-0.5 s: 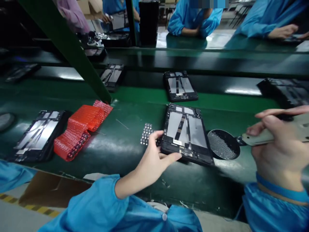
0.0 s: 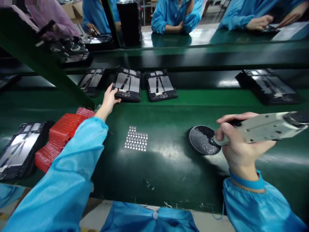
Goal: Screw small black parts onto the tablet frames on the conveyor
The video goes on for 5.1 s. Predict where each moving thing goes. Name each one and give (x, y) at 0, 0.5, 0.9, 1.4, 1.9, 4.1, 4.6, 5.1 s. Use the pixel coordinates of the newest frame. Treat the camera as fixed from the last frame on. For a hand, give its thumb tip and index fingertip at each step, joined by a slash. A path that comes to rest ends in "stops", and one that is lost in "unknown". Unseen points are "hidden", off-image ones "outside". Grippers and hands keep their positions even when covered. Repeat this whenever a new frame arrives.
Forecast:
pale electric screwdriver: (258, 129) (276, 131) (274, 131) (265, 130) (258, 131) (158, 134) (148, 132) (155, 128)
black tablet frame with silver panel: (128, 84) (122, 82) stops
black tablet frame with silver panel: (160, 85) (163, 83) (175, 116) (171, 137) (171, 137) (169, 136) (164, 136) (164, 136)
left hand: (119, 90)/(113, 83) (159, 95)/(151, 86) (156, 137)/(157, 122) (141, 153)/(144, 133) unknown
right hand: (220, 125)/(235, 119) (229, 126)/(242, 122) (233, 126)/(243, 121) (227, 124)/(236, 121) (219, 128)/(234, 122) (146, 128)/(155, 121) (123, 132)/(138, 117) (136, 131)/(142, 125)

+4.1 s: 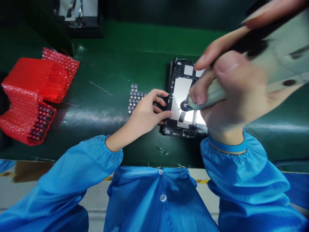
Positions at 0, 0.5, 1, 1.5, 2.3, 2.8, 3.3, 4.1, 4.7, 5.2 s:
pale electric screwdriver: hidden (213, 71) (218, 67) (222, 47) outside outside hidden (225, 97) (222, 91) outside
black tablet frame with silver panel: (189, 98) (183, 99) (182, 99) (208, 98) (212, 95) (211, 96) (191, 102) (184, 102) (181, 101) (191, 108)
left hand: (170, 114)/(167, 98) (170, 115)/(164, 103) (169, 114)/(165, 103) (173, 113)/(165, 103) (173, 115)/(163, 105) (174, 115)/(165, 105) (168, 113)/(173, 107) (170, 112)/(175, 107) (170, 109)/(172, 109) (170, 112)/(170, 110)

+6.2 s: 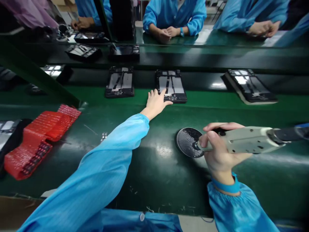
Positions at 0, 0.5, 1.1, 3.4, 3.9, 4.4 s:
pale electric screwdriver: (244, 140) (255, 136) (248, 133) hidden hidden (124, 146)
black tablet frame with silver panel: (171, 86) (172, 87) (154, 121) (156, 141) (156, 139) (155, 138)
left hand: (172, 103)/(165, 89) (172, 108)/(165, 93) (139, 144)/(139, 127) (111, 134)/(110, 133) (137, 155)/(142, 152) (138, 155)/(136, 143)
right hand: (206, 132)/(222, 129) (216, 128)/(225, 124) (220, 129)/(224, 124) unknown

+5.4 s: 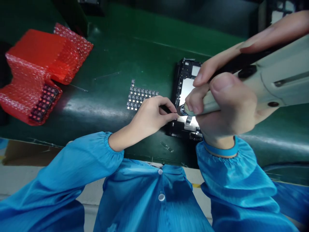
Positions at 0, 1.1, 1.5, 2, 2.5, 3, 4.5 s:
pale electric screwdriver: (261, 84) (261, 80) (245, 83) (239, 83) (284, 43) outside hidden
black tablet frame with silver panel: (193, 99) (193, 97) (193, 98) (192, 98) (192, 105) (194, 101) (194, 100)
left hand: (179, 116)/(175, 114) (179, 117)/(174, 107) (179, 116)/(174, 108) (179, 116)/(174, 106) (181, 115)/(173, 108) (180, 115)/(167, 109) (177, 115)/(177, 109)
right hand: (179, 86)/(221, 30) (219, 78)/(236, 43) (209, 75)/(220, 55) (194, 84)/(212, 67) (188, 87)/(207, 42) outside (214, 95)/(258, 71)

